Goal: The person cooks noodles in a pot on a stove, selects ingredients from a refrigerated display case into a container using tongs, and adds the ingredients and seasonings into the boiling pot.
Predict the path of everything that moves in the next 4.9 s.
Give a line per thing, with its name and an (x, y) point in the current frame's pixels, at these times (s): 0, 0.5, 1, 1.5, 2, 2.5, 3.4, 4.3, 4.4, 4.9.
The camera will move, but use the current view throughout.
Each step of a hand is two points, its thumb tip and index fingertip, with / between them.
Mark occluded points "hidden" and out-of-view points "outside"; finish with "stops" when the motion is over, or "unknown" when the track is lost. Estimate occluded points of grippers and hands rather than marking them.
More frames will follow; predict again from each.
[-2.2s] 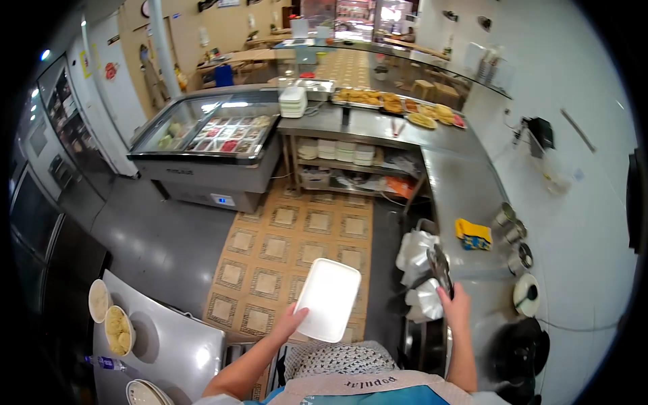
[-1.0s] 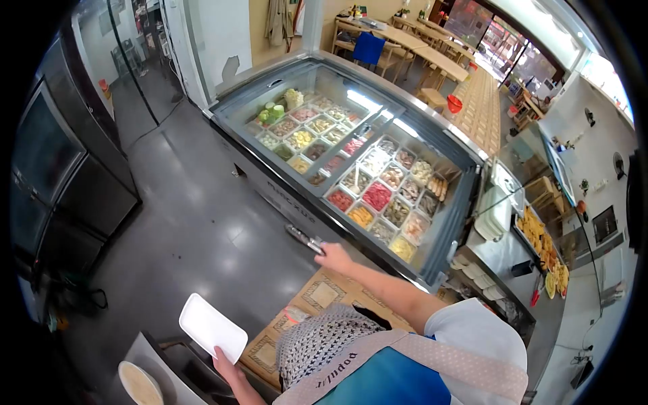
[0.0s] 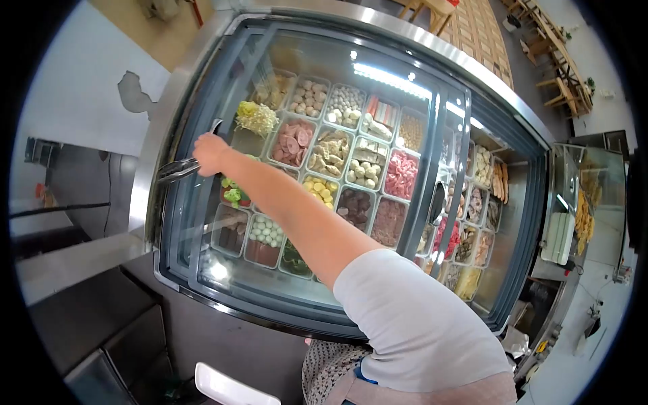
white rectangular tray: (235, 389) (214, 323) (231, 254) (226, 230) (245, 223) (283, 195) (206, 203) (252, 197) (249, 197) (209, 203)
metal tongs: (179, 169) (244, 189) (351, 205) (320, 157) (320, 155) (307, 180) (281, 205) (257, 222) (259, 219) (277, 197)
sliding glass display case lid: (309, 162) (390, 178) (459, 219) (470, 215) stops
pale meat slices: hidden hidden hidden hidden (314, 154) (294, 168) (212, 178) (260, 174) (256, 173) (215, 178)
bunch of brown meat slices: hidden hidden hidden hidden hidden hidden (272, 196) (241, 204) (246, 208) (209, 213)
left hand: outside/(248, 401) (211, 350)/(214, 342) (207, 266)/(214, 261) (205, 236)/(211, 235) (223, 228)/(228, 228) (267, 211)/(271, 204) (196, 224)/(197, 217) (242, 223)/(242, 211) (238, 223)/(238, 211) (201, 230)/(200, 218)
right hand: (205, 170)/(205, 160) (275, 194)/(275, 179) (368, 218)/(376, 202) (322, 171)/(340, 164) (327, 167)/(337, 167) (306, 197)/(323, 204) (281, 222)/(295, 217) (258, 239)/(278, 238) (259, 235)/(280, 236) (277, 215)/(288, 205)

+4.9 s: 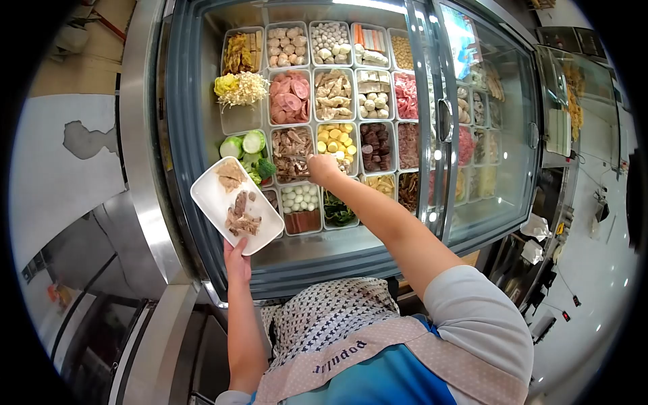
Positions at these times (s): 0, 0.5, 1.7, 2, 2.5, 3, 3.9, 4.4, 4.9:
white rectangular tray: (237, 206) (254, 191) (248, 195) (248, 197) (255, 191) (254, 194) (269, 190) (281, 187) (293, 189)
metal tongs: (301, 162) (313, 173) (327, 168) (310, 150) (322, 177) (310, 167) (349, 160) (340, 179) (371, 166)
round yellow food slice: hidden hidden hidden hidden hidden hidden hidden (316, 162) (277, 187)
pale meat slices: (229, 175) (251, 161) (245, 164) (242, 167) (251, 159) (251, 163) (266, 159) (283, 156) (300, 159)
bunch of brown meat slices: (242, 216) (257, 200) (258, 206) (257, 209) (265, 200) (263, 205) (277, 203) (288, 198) (297, 203)
left hand: (244, 238)/(234, 225) (259, 221)/(251, 209) (253, 226)/(245, 213) (252, 228)/(243, 215) (259, 220)/(251, 206) (258, 224)/(250, 211) (269, 222)/(262, 207) (278, 217)/(274, 203) (283, 217)/(282, 203)
right hand: (310, 181)/(316, 166) (325, 191)/(339, 185) (335, 186)/(347, 185) (317, 162)/(327, 160) (332, 193)/(346, 193) (318, 184)/(329, 181) (354, 177)/(367, 176) (349, 201)/(362, 199) (377, 179)/(383, 180)

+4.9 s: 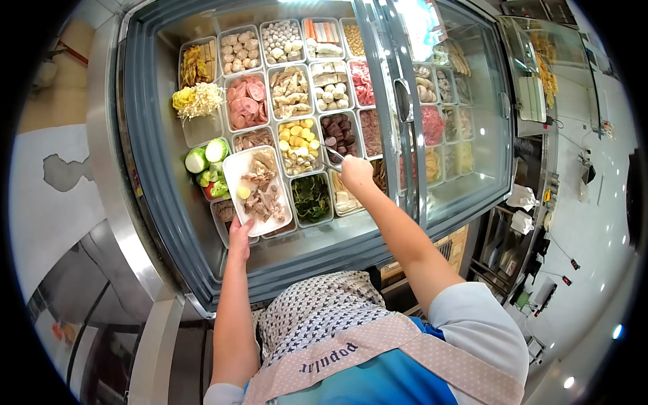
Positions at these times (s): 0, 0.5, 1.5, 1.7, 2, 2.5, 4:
white rectangular tray: (258, 191) (258, 189) (261, 173) (257, 172) (262, 179) (326, 223) (453, 305)
metal tongs: (333, 157) (321, 152) (327, 48) (326, 53) (302, 153) (401, 227) (449, 337)
sliding glass display case lid: (454, 104) (454, 104) (454, 104) (454, 104) (454, 104) (454, 104) (292, 149)
long white food piece: hidden hidden (322, 47) (316, 47) (268, 151) (319, 190) (475, 288)
round yellow food slice: (243, 191) (246, 188) (250, 173) (246, 172) (249, 177) (308, 219) (452, 296)
round yellow food slice: hidden (303, 151) (268, 173) (263, 171) (269, 176) (332, 219) (457, 308)
pale meat slices: (261, 161) (262, 160) (269, 143) (264, 143) (286, 151) (343, 176) (486, 285)
bunch of brown meat slices: (264, 205) (264, 202) (267, 190) (263, 188) (269, 195) (329, 242) (437, 320)
left hand: (252, 220)/(250, 207) (254, 218)/(251, 205) (255, 203)/(252, 191) (251, 201)/(248, 191) (255, 212)/(252, 197) (315, 262)/(309, 240) (227, 272)/(220, 250)
right hand: (341, 170)/(348, 169) (340, 160)/(342, 156) (344, 64)/(346, 62) (344, 67)/(346, 63) (331, 161)/(339, 155) (382, 251)/(381, 247) (434, 339)/(434, 337)

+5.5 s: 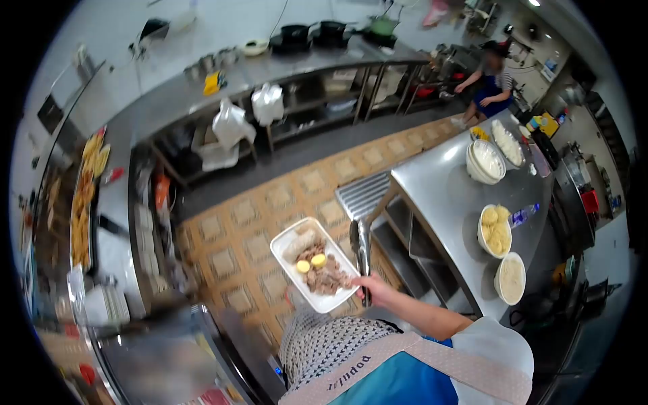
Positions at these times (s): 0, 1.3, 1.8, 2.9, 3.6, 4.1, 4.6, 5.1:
white rectangular tray: (316, 264) (323, 65) (330, 58) stops
metal tongs: (360, 253) (368, 57) (367, 52) (368, 37) stops
white-handled kitchen scissors: hidden (350, 52) (350, 52) (358, 21) (350, 23) stops
long white food piece: (300, 244) (317, 56) (321, 53) (335, 25) stops
round yellow food slice: (303, 266) (317, 63) (325, 58) hidden hidden hidden hidden hidden
round yellow food slice: (318, 260) (324, 60) (331, 55) (334, 50) stops
bunch of brown meat slices: (327, 278) (326, 61) (336, 53) stops
left hand: (215, 395)/(208, 401) (320, 64)/(320, 64) (328, 56)/(323, 56) (336, 18)/(336, 21) stops
right hand: (350, 278)/(351, 279) (364, 51)/(371, 59) (367, 51)/(375, 47) (358, 18)/(356, 22) (348, 18)/(352, 24) stops

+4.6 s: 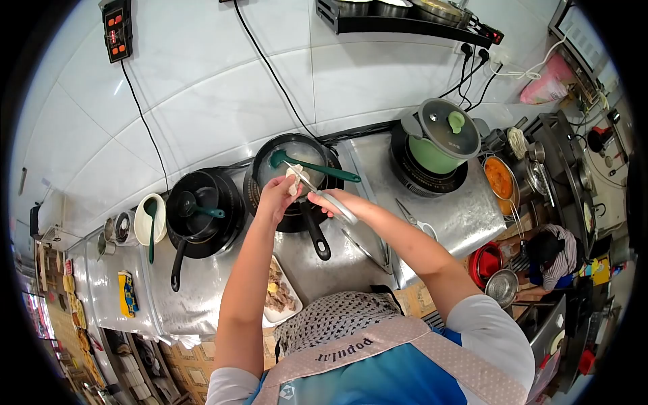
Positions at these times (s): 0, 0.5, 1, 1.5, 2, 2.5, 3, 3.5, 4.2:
white rectangular tray: (279, 291) (279, 291) (279, 291) (279, 291) (279, 291) (279, 291) (279, 291) (260, 288) (256, 190)
white-handled kitchen scissors: (324, 195) (324, 198) (322, 199) (318, 200) (319, 202) (329, 207) (357, 272) (336, 272) (336, 272)
round yellow food slice: hidden hidden hidden hidden hidden hidden (262, 289) (248, 285) (250, 177)
pale meat slices: hidden hidden hidden hidden hidden hidden (270, 265) (265, 260) (274, 178)
bunch of brown meat slices: (279, 300) (279, 300) (279, 300) (279, 300) (279, 300) (279, 300) (279, 300) (264, 301) (255, 194)
left hand: (291, 176)/(293, 178) (290, 185)/(284, 184) (285, 182)/(284, 182) (284, 181)/(291, 181) (288, 184)/(278, 179) (285, 189)/(272, 180) (263, 313)/(256, 312) (249, 320)/(251, 313) (225, 197)/(232, 200)
right hand: (309, 195)/(317, 207) (310, 204)/(323, 208) (310, 205)/(326, 214) (306, 210)/(320, 211) (309, 210)/(320, 210) (314, 213)/(330, 212) (364, 284)/(366, 273) (346, 250)/(349, 239) (350, 205)/(348, 183)

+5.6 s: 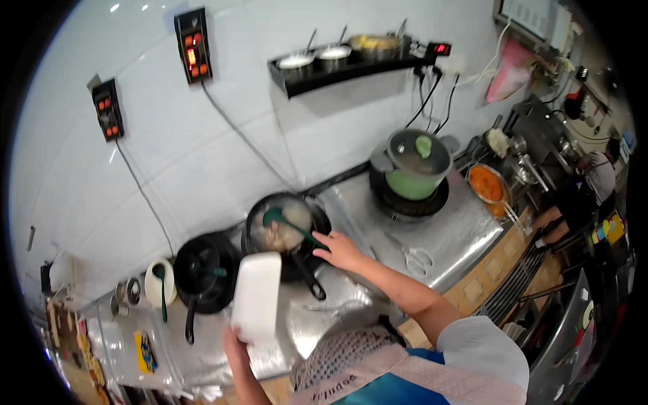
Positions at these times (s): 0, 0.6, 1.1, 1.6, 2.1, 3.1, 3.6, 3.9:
white rectangular tray: (256, 298) (276, 331) (263, 333) stops
small steel cup of white seasoning: (297, 67) (293, 66) (292, 51) (280, 291) (281, 316) (271, 297) (273, 285) (271, 289)
small metal seasoning spoon: (310, 43) (309, 32) (308, 20) (283, 259) (274, 321) (266, 320) (282, 276) (281, 243)
left hand: (235, 328)/(237, 323) (275, 359)/(271, 357) (221, 350)/(202, 345) (300, 303)/(260, 285) (296, 331)/(265, 305) (285, 307)/(257, 287) (285, 296)/(260, 273) (282, 299)/(256, 280)
right hand: (319, 246)/(317, 229) (283, 71)/(306, 38) (279, 62)/(311, 24) (277, 315)/(292, 285) (284, 321)/(278, 319) (286, 340)/(280, 337) (283, 265)/(284, 275) (298, 223)/(293, 233)

